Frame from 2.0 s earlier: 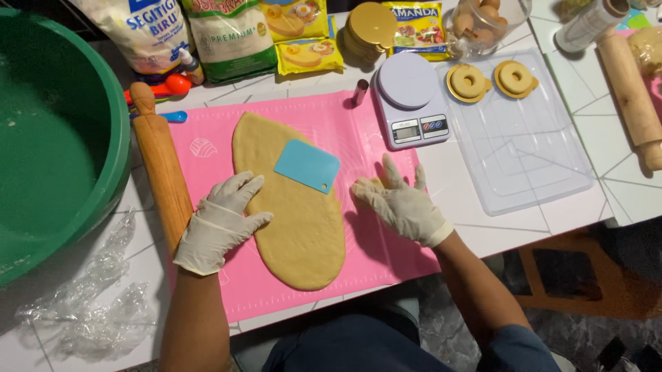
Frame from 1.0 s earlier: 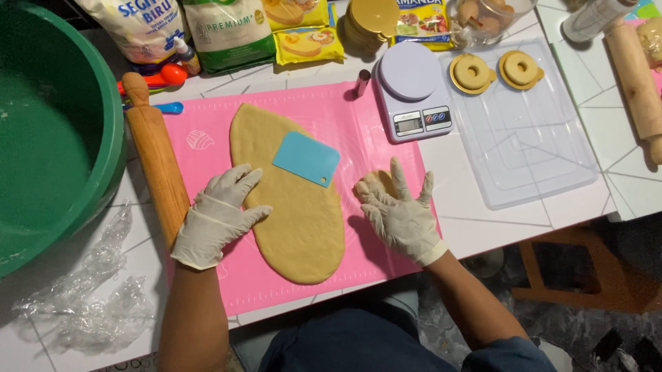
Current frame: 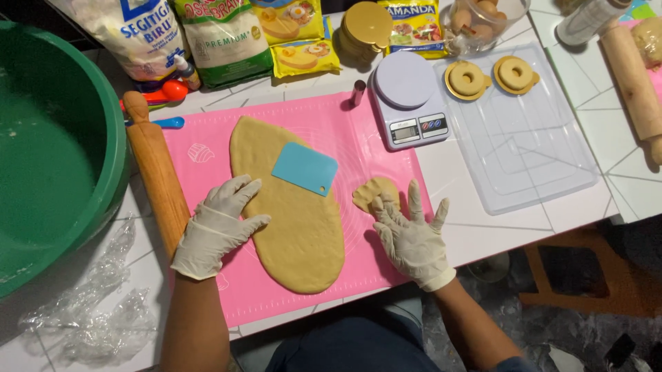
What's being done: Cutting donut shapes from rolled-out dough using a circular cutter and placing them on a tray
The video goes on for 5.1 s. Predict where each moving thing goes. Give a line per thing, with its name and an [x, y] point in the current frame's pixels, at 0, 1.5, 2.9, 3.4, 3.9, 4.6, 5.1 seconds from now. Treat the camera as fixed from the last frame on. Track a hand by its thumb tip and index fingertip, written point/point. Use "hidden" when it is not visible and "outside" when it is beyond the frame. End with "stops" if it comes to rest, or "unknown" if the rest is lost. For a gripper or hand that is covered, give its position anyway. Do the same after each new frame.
right hand: [377, 228]/[372, 203] [386, 205]/[379, 184] [349, 208]/[348, 183] [355, 220]/[347, 195] [381, 231]/[376, 203] [395, 218]/[382, 192] [385, 213]/[368, 195]

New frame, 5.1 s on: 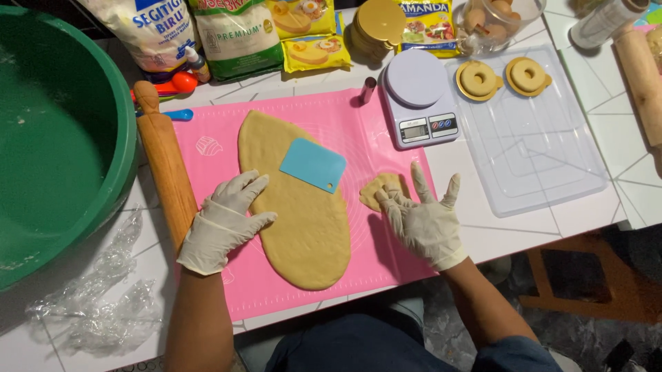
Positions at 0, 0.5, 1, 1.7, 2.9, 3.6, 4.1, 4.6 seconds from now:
right hand: [393, 211]/[376, 193] [382, 213]/[367, 192] [393, 230]/[382, 205] [385, 207]/[384, 161] [390, 225]/[386, 209] [398, 192]/[391, 190] [388, 189]/[381, 183] [375, 198]/[368, 186]

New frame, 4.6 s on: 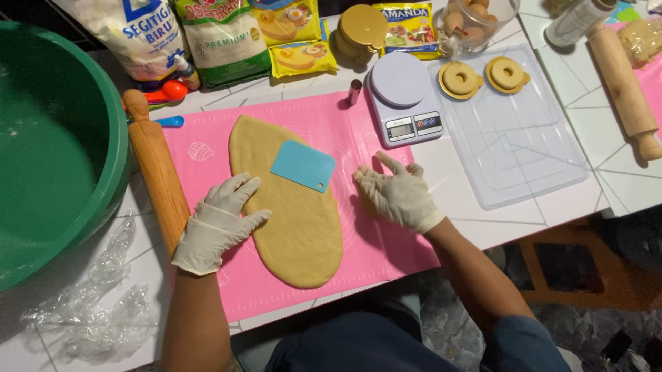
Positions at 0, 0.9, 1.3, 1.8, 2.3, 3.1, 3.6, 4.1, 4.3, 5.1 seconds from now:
right hand: [365, 197]/[358, 185] [370, 228]/[365, 203] [385, 233]/[375, 206] [398, 215]/[387, 191] [384, 209]/[373, 191] [373, 189]/[362, 173] [367, 216]/[357, 194] [387, 214]/[373, 196] [378, 206]/[368, 188] [368, 203]/[358, 182]

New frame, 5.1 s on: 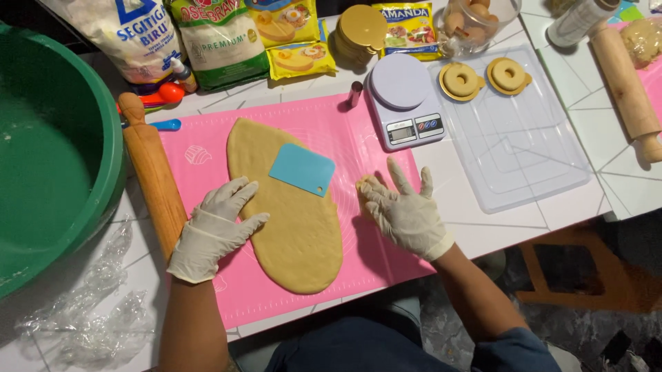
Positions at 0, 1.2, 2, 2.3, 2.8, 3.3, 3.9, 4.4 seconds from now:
small piece of dough: [370, 196] [379, 200] [381, 196] [381, 197] [378, 197] [375, 195] [400, 202] [365, 176]
left hand: [267, 217]/[257, 187] [268, 216]/[258, 186] [269, 216]/[259, 185] [268, 216]/[258, 185] [268, 216]/[259, 186] [266, 213]/[257, 184] [262, 210]/[254, 181] [331, 220]/[308, 163]
right hand: [369, 206]/[358, 184] [387, 232]/[378, 208] [380, 238]/[373, 213] [389, 235]/[383, 210] [396, 222]/[389, 203] [370, 218]/[388, 204] [403, 189]/[405, 175] [375, 161]/[370, 136]

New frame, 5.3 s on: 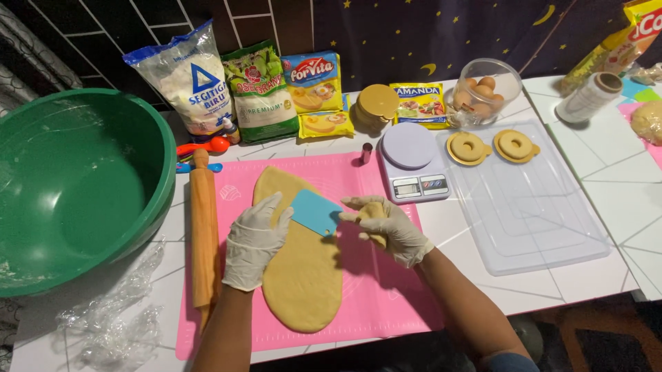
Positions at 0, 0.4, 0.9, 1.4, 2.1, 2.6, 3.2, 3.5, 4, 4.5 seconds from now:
small piece of dough: [374, 221] [381, 213] [372, 213] [367, 225] [358, 208] [350, 210] [359, 214] [374, 210] [367, 208] [363, 210]
left hand: [294, 212]/[283, 196] [278, 204]/[268, 191] [274, 207]/[268, 195] stops
right hand: [357, 223]/[357, 198] [362, 223]/[363, 203] [365, 208]/[356, 187] [364, 225]/[347, 206] [339, 225]/[340, 207] [345, 226]/[339, 195] [346, 222]/[347, 213] [356, 218]/[361, 212] [355, 208]/[348, 196] [359, 211]/[347, 198]

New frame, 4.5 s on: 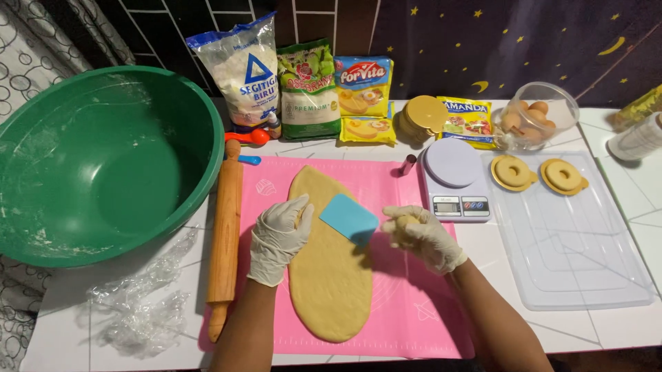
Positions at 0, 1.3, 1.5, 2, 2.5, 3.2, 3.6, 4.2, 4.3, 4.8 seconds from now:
small piece of dough: [407, 226] [400, 228] [413, 226] [401, 225] [418, 234] [415, 235] [408, 230] [407, 232] [408, 231] [396, 220]
right hand: [404, 227]/[389, 211] [394, 236]/[386, 212] [406, 225]/[396, 211] [400, 234]/[389, 208] [403, 232]/[413, 242] [400, 230]/[408, 237] [395, 231]/[388, 220] [395, 223]/[388, 208] [405, 217]/[394, 208] [406, 227]/[394, 197]

